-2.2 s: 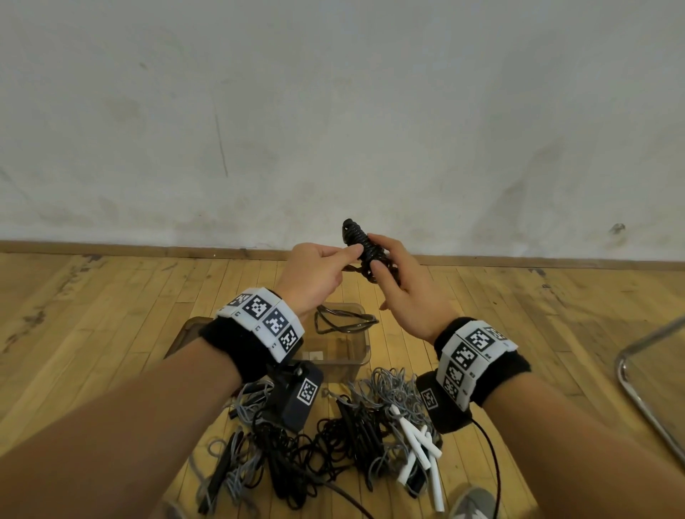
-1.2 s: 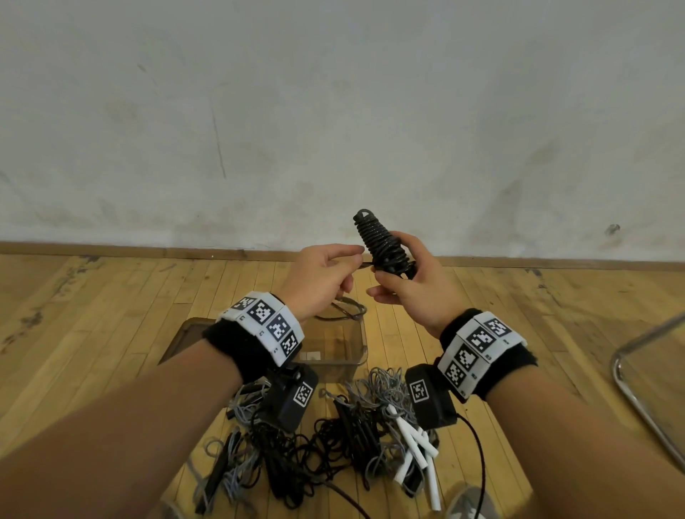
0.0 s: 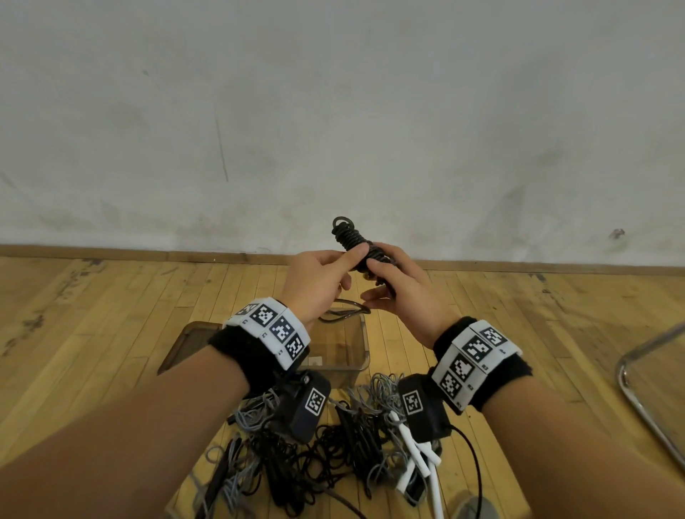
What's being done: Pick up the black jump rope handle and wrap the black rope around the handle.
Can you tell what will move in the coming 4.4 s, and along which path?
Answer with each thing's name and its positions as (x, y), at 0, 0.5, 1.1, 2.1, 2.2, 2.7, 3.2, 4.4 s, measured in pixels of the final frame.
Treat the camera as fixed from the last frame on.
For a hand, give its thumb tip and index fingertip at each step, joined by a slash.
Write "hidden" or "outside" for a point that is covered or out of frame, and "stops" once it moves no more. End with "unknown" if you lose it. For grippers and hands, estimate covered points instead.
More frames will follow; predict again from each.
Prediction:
black jump rope: (362, 249) (382, 254) (374, 254) (368, 250) (370, 255) (373, 256) (369, 247) (356, 249)
left hand: (360, 241)/(362, 263) (364, 253)/(356, 241) (360, 248)/(360, 244) (368, 246)/(366, 259) (366, 250)/(369, 263) (367, 252)/(365, 253) (359, 243)/(368, 259) (360, 239)/(357, 258)
right hand: (367, 264)/(364, 247) (377, 272)/(384, 244) (369, 271)/(376, 240) (364, 271)/(364, 250) (364, 275)/(367, 250) (366, 277)/(379, 232) (371, 267)/(376, 237) (366, 270)/(366, 232)

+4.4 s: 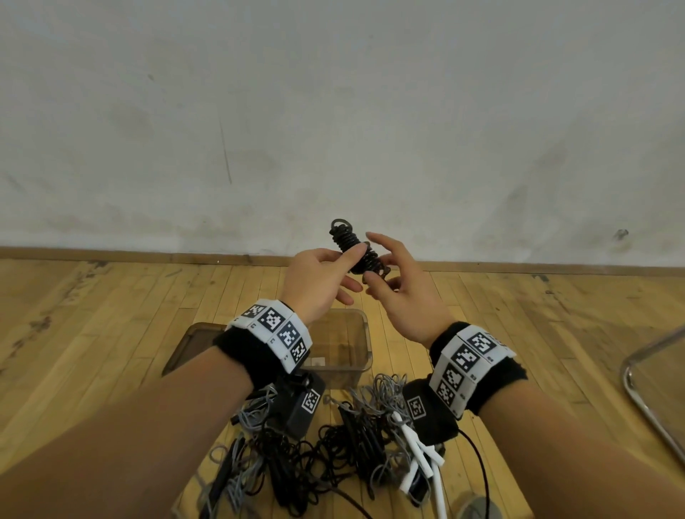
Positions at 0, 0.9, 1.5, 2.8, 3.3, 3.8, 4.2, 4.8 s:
black jump rope: (359, 249) (375, 254) (357, 246) (389, 247) (392, 249) (381, 257) (373, 256) (375, 259)
left hand: (362, 239)/(360, 258) (364, 252)/(359, 253) (359, 238)/(361, 261) (360, 259)/(344, 236) (361, 252)/(354, 251) (374, 260)/(374, 256) (378, 257)/(363, 246) (364, 255)/(363, 252)
right hand: (368, 270)/(368, 232) (372, 275)/(378, 241) (373, 260)/(368, 232) (383, 267)/(389, 240) (384, 266)/(394, 245) (379, 285)/(390, 250) (368, 285)/(370, 236) (386, 266)/(379, 242)

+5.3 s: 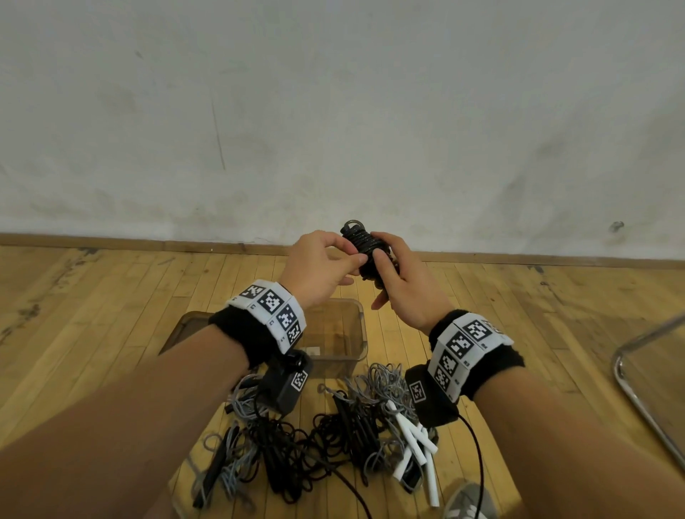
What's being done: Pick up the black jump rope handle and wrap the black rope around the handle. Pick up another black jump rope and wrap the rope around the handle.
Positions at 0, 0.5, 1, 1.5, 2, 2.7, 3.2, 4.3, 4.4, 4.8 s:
black jump rope: (369, 251) (368, 255) (371, 254) (374, 266) (374, 266) (380, 256) (358, 270) (174, 411) (177, 416) (176, 428)
left hand: (363, 255)/(357, 253) (368, 252)/(362, 254) (373, 253)/(364, 247) (366, 256)/(359, 258) (364, 250)/(374, 239) (339, 237)/(345, 242) (362, 248)/(351, 248) (178, 414)/(172, 404) (178, 419)/(170, 409) (198, 402)/(198, 402)
right hand: (375, 251)/(370, 234) (373, 245)/(367, 239) (378, 241)/(372, 241) (377, 250)/(372, 254) (378, 242)/(380, 252) (382, 245)/(388, 244) (369, 261)/(358, 253) (186, 415)/(193, 399) (194, 416)/(197, 402) (223, 410)/(220, 411)

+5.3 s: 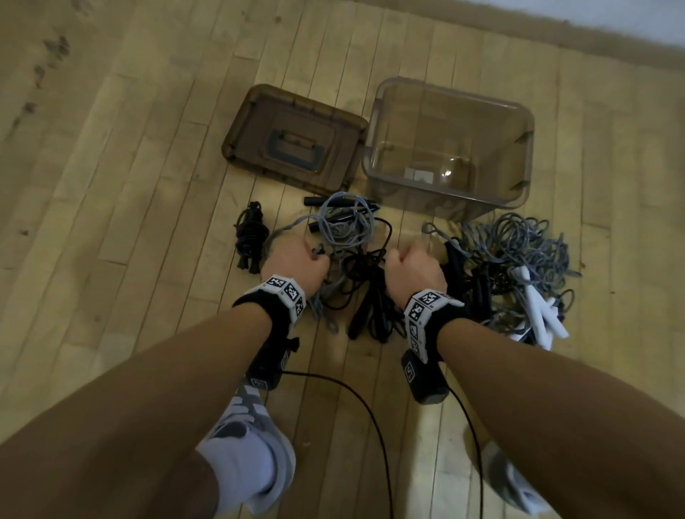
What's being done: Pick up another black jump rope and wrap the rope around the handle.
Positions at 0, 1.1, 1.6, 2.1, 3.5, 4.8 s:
black jump rope: (375, 305) (469, 250) hidden hidden hidden hidden
left hand: (321, 257)/(307, 266) (458, 174)/(449, 185) unknown
right hand: (395, 251)/(402, 266) (442, 202)/(447, 190) outside unknown

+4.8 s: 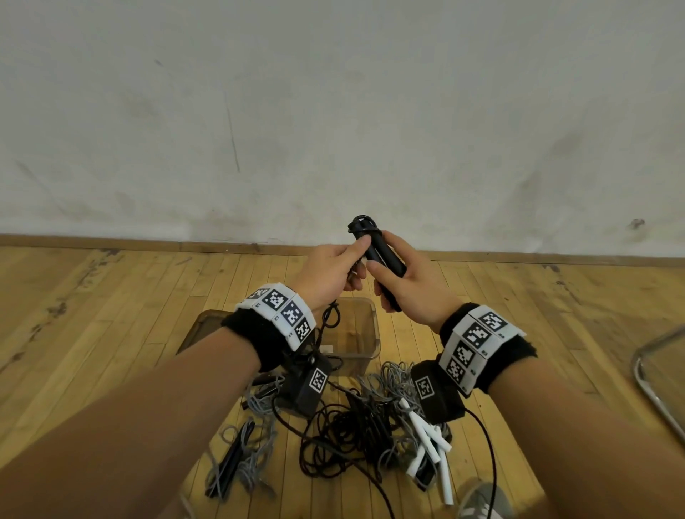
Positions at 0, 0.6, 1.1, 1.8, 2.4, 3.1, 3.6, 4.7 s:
black jump rope: (381, 257) (374, 292) (376, 252) (398, 249) (366, 258) (387, 240) (378, 246) (393, 240)
left hand: (367, 237)/(374, 264) (375, 264)/(363, 274) (349, 226)/(365, 236) (366, 251)/(382, 250) (366, 230)/(346, 270) (356, 236)/(369, 251) (364, 229)/(364, 261) (365, 245)/(374, 246)
right hand: (371, 261)/(372, 230) (372, 308)/(358, 277) (363, 265)/(371, 258) (385, 258)/(397, 232) (364, 271)/(366, 231) (380, 261)/(384, 223) (376, 261)/(381, 224) (384, 257)/(393, 227)

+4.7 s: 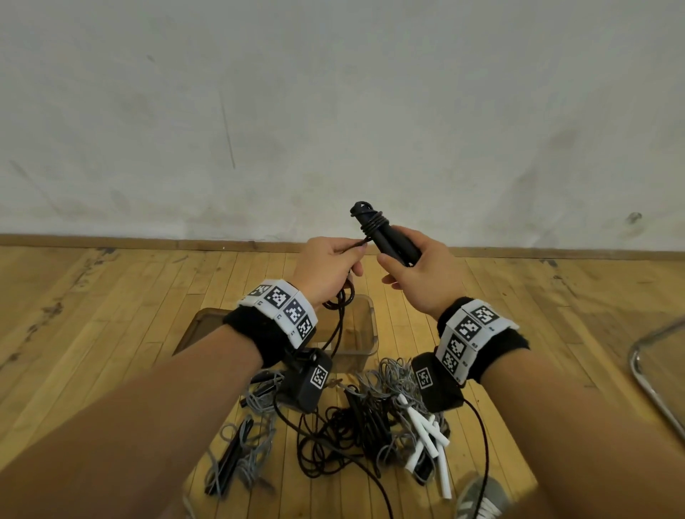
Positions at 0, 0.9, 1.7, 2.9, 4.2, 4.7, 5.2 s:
black jump rope: (390, 238) (367, 239) (395, 233) (387, 234) (391, 225) (384, 229) (374, 229)
left hand: (361, 243)/(371, 243) (360, 217)/(354, 256) (363, 265)/(373, 246) (355, 236)/(367, 244) (361, 230)/(376, 244) (355, 239)/(365, 249) (360, 214)/(356, 245)
right hand: (380, 255)/(390, 224) (363, 257)/(372, 216) (385, 256)/(395, 227) (390, 259)/(398, 213) (385, 247)/(403, 203) (386, 253)/(401, 210) (378, 244)/(381, 212)

